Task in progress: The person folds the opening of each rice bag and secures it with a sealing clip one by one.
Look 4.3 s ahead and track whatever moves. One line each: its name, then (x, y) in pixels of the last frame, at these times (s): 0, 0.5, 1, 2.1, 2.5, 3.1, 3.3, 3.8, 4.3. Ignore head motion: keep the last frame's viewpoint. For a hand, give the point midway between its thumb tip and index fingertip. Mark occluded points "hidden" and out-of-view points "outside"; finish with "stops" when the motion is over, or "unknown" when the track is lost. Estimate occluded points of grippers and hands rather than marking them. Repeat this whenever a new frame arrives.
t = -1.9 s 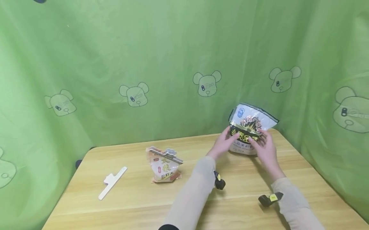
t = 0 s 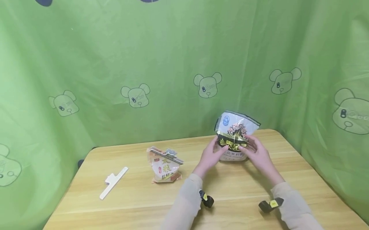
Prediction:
large white rice bag with black and yellow label: (235, 137) (230, 140) (226, 144) (218, 152) stops
left hand: (231, 139) (227, 143) (223, 148) (214, 157) (212, 155) (208, 148) (207, 144) (208, 137) (208, 135)
right hand: (251, 140) (247, 143) (243, 148) (236, 154) (239, 152) (245, 146) (244, 142) (239, 130) (224, 126)

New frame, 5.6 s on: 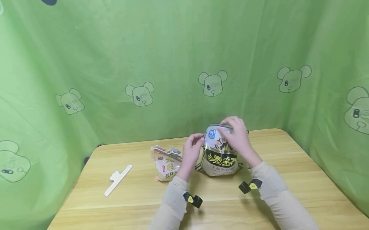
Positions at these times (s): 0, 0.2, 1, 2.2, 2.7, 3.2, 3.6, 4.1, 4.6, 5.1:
left hand: (212, 136) (213, 137) (211, 139) (215, 135) (221, 132) (225, 130) (223, 132) (219, 135) (215, 138) (212, 138)

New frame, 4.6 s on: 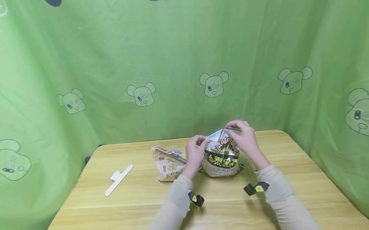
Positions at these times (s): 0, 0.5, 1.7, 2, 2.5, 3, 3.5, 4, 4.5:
left hand: (216, 138) (213, 139) (212, 144) (214, 150) (204, 162) (187, 170) (167, 172) (154, 168) (142, 165)

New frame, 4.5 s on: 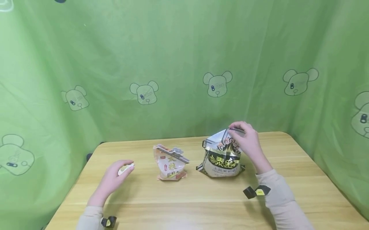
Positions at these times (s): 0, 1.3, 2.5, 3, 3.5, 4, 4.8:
pale purple plastic sealing clip: (123, 171) (123, 171) (121, 177) (120, 178) (118, 177) (120, 168) (121, 153)
left hand: (143, 163) (129, 169) (127, 175) (126, 173) (127, 170) (127, 162) (125, 150)

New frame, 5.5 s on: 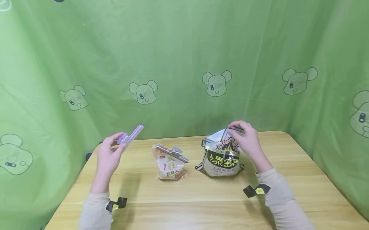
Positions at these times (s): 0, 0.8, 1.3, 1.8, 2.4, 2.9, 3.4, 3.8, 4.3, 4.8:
pale purple plastic sealing clip: (129, 139) (147, 133) (164, 131) (176, 130) (190, 129) (197, 135) (198, 139) (198, 140) (200, 142) (204, 142)
left hand: (134, 137) (152, 131) (168, 130) (180, 128) (194, 129) (202, 133) (204, 138) (204, 140) (206, 142) (208, 143)

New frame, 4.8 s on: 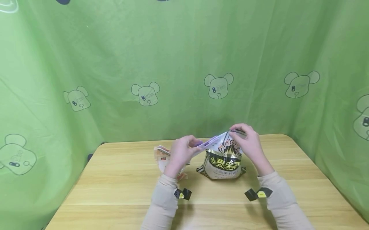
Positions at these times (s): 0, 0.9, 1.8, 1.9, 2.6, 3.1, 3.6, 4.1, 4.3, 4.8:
pale purple plastic sealing clip: (206, 144) (212, 142) (212, 141) (212, 141) (213, 141) (216, 140) (218, 138) (221, 136) (223, 135) (225, 134)
left hand: (210, 145) (216, 144) (217, 143) (217, 143) (218, 142) (220, 141) (222, 139) (225, 138) (226, 137) (228, 136)
right hand: (239, 130) (239, 131) (244, 128) (245, 128) (251, 131) stops

